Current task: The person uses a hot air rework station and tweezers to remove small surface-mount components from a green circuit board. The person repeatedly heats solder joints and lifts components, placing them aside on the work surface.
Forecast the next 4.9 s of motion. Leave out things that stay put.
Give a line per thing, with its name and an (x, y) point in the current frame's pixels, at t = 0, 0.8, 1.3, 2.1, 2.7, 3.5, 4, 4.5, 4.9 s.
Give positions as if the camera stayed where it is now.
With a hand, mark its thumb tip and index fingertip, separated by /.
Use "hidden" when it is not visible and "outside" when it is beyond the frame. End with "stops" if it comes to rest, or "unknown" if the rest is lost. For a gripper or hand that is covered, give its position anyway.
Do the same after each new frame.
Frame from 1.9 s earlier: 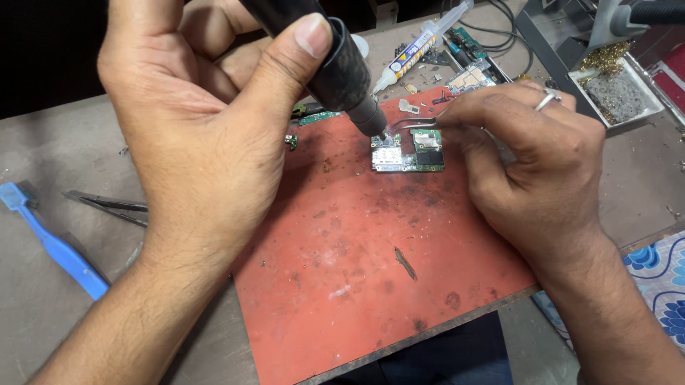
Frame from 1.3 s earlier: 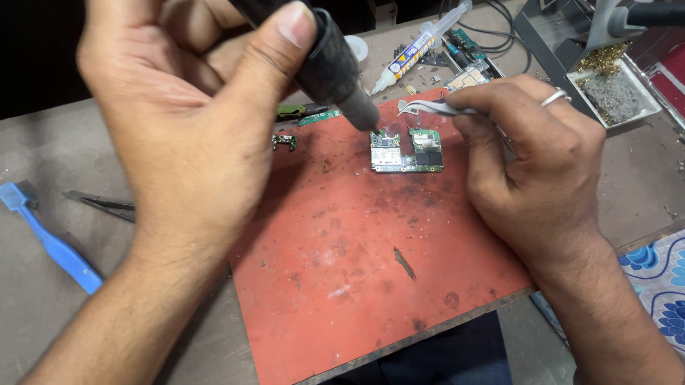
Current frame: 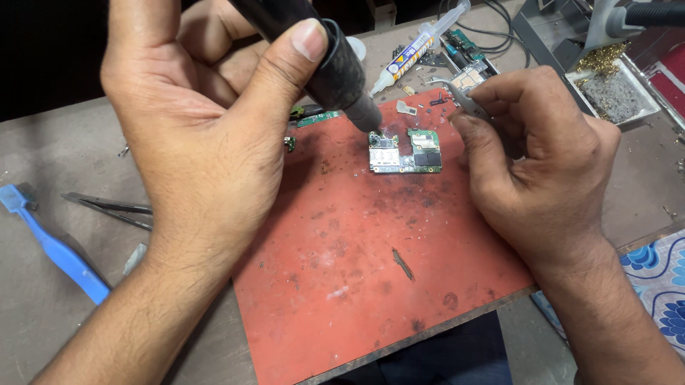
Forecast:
curved metal tweezers: (471, 105) (465, 111) (448, 110) (430, 129) (428, 133) (425, 134) (426, 134) (429, 129) (434, 118)
left hand: (307, 28)/outside (305, 24)/outside (314, 40)/outside (311, 26)/outside (310, 28)/outside (309, 33)/outside (310, 33)/outside (309, 30)/outside (310, 26)/outside
right hand: (465, 108)/(482, 103) (474, 112)/(477, 116) (470, 114)/(471, 114) (473, 129)/(452, 124) (458, 130)/(442, 123) (450, 131)/(441, 127) (452, 131)/(441, 128) (462, 128)/(447, 123) (461, 115)/(447, 109)

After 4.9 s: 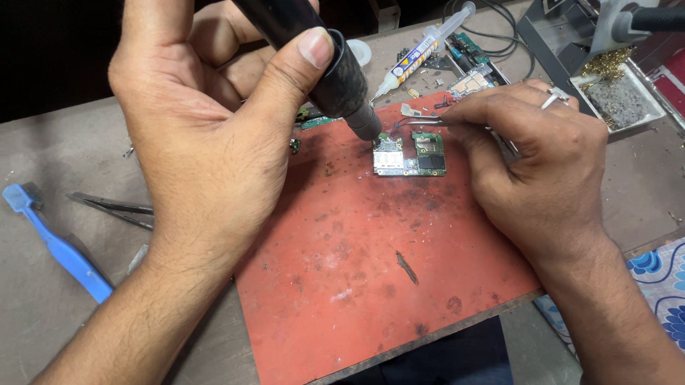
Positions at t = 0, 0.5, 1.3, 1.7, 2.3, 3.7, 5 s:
black hot air gun: (325, 64) (329, 69) (329, 63) (327, 62) (328, 61) (321, 39) (168, 216)
curved metal tweezers: (437, 121) (437, 113) (461, 106) (482, 105) (490, 104) (561, 78) (472, 251)
left hand: (317, 31)/outside (319, 41)/outside (310, 34)/outside (313, 34)/outside (319, 30)/outside (332, 42)/outside outside/(278, 348)
right hand: (464, 118)/(450, 112) (455, 118)/(451, 114) (480, 115)/(475, 116) (488, 114)/(487, 105) (498, 113)/(500, 87) (558, 93)/(552, 61) (368, 153)/(303, 213)

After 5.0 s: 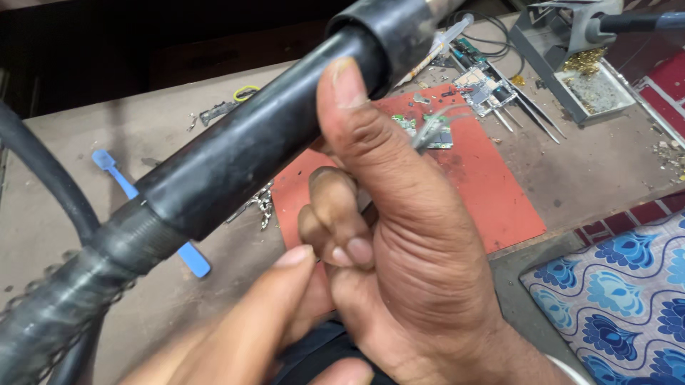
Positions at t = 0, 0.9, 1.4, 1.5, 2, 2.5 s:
curved metal tweezers: (412, 150) (396, 190) (425, 131) (433, 132) (435, 121) (428, 126)
left hand: (352, 324)/(310, 224) (91, 140)/(44, 97) (151, 116)/(134, 90) (154, 108)/(139, 83) (392, 109)/(391, 70) (391, 121)/(392, 109)
right hand: (360, 97)/(328, 137) (367, 155)/(310, 169) (422, 137)/(400, 130) (422, 133)/(411, 124) (424, 125)/(424, 110) (417, 129)/(425, 110)

